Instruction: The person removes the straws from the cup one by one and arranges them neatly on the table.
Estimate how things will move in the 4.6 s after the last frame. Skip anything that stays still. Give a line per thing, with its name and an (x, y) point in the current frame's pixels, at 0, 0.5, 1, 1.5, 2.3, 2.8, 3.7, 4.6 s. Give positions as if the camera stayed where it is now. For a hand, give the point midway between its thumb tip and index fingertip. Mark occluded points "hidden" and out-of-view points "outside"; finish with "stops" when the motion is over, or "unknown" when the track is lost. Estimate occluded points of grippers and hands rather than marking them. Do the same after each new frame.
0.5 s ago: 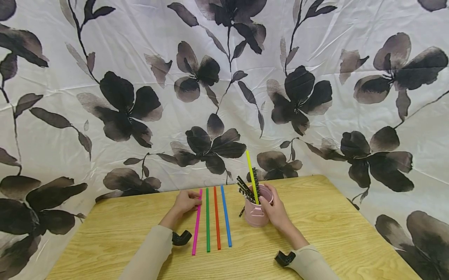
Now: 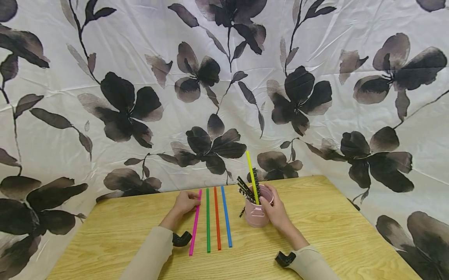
left hand: (195, 198) (195, 199) (194, 198) (194, 198) (194, 197) (204, 177) (240, 160) (240, 159)

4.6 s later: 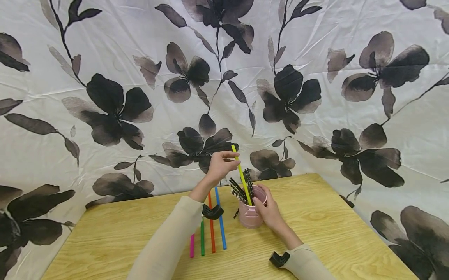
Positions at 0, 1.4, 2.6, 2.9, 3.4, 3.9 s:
yellow plastic straw: (243, 177) (196, 163) (175, 221) (178, 224) (182, 226) (183, 228)
left hand: (233, 158) (176, 138) (171, 188) (174, 193) (179, 198) (180, 200)

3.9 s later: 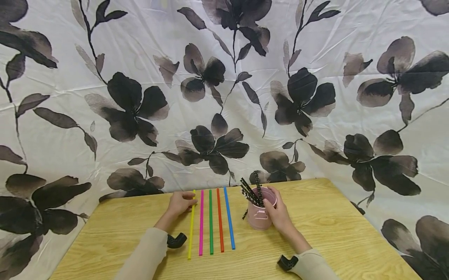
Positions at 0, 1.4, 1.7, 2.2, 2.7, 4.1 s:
left hand: (190, 197) (190, 198) (190, 197) (190, 196) (203, 192) (240, 212)

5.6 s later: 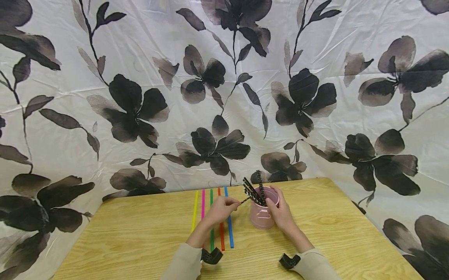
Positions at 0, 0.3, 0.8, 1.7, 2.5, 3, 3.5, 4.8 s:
black patterned straw: (245, 201) (232, 197) (237, 213) (232, 214) (234, 210) (206, 199) (187, 199) (181, 215)
blue plastic straw: (229, 219) (229, 219) (229, 219) (228, 222) (220, 222) (220, 218) stops
left hand: (233, 203) (233, 204) (234, 204) (228, 215) (229, 204) (201, 196) (182, 190) (178, 209)

